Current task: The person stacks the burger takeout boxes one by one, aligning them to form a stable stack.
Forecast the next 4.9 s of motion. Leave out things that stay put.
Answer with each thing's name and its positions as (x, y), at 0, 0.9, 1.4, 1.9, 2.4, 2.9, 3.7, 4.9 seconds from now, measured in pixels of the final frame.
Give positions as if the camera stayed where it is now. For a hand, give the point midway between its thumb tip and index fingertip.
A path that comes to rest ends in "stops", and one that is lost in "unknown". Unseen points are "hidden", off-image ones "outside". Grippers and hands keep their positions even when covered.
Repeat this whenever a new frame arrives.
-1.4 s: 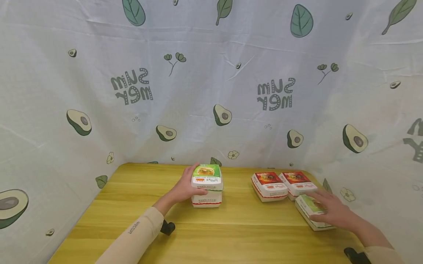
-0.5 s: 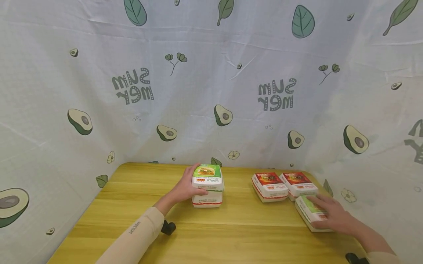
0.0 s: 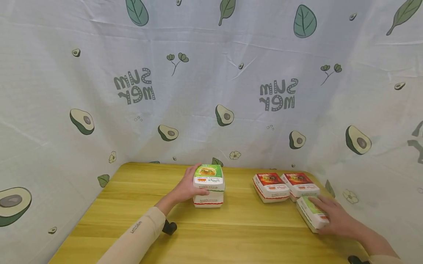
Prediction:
green-topped burger box: (313, 214) (314, 213) (314, 212) (314, 209) (310, 204) (305, 199) (289, 190) (260, 180)
right hand: (322, 217) (323, 217) (324, 215) (325, 214) (321, 209) (314, 204) (299, 193) (270, 182)

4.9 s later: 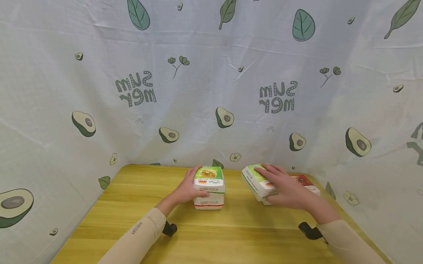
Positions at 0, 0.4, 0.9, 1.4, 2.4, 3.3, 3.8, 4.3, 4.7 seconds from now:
green-topped burger box: (260, 181) (251, 176) (244, 173) (236, 170) (223, 168) (215, 167) stops
right hand: (270, 184) (262, 180) (254, 176) (246, 173) (232, 170) (224, 173) (224, 169) stops

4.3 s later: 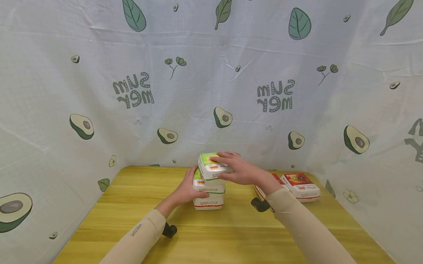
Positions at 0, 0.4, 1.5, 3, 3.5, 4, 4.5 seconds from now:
right hand: (222, 169) (220, 168) (215, 166) stops

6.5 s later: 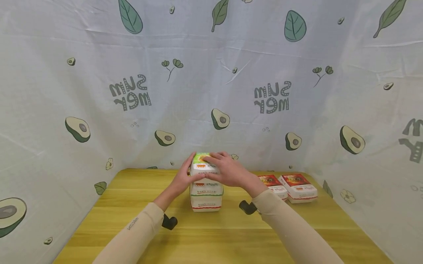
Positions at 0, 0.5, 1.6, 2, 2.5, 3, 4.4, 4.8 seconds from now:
right hand: (211, 168) (211, 168) (225, 163) (236, 163) (250, 167) (259, 174) (270, 193) (270, 195)

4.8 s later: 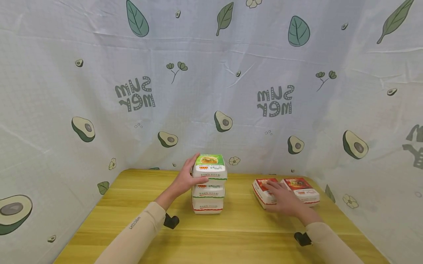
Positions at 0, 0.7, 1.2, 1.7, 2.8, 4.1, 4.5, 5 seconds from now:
red-topped burger box: (270, 193) (268, 193) (268, 193) (269, 193) (266, 190) (258, 176) (254, 170) (248, 163)
right hand: (272, 198) (275, 198) (276, 197) (276, 197) (274, 194) (269, 180) (266, 175) (261, 167)

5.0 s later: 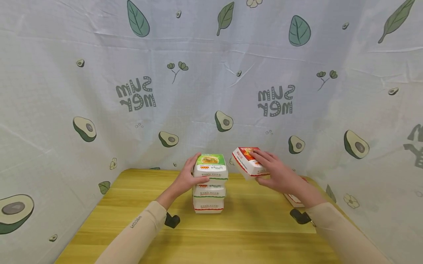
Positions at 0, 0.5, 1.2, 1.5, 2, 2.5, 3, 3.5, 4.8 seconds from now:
red-topped burger box: (249, 163) (243, 157) (229, 155) (226, 154) (223, 153) (220, 152) (216, 152) (214, 152) (212, 152)
right hand: (262, 167) (256, 160) (240, 157) (237, 157) (234, 155) (231, 155) (226, 156) (223, 154) (219, 156)

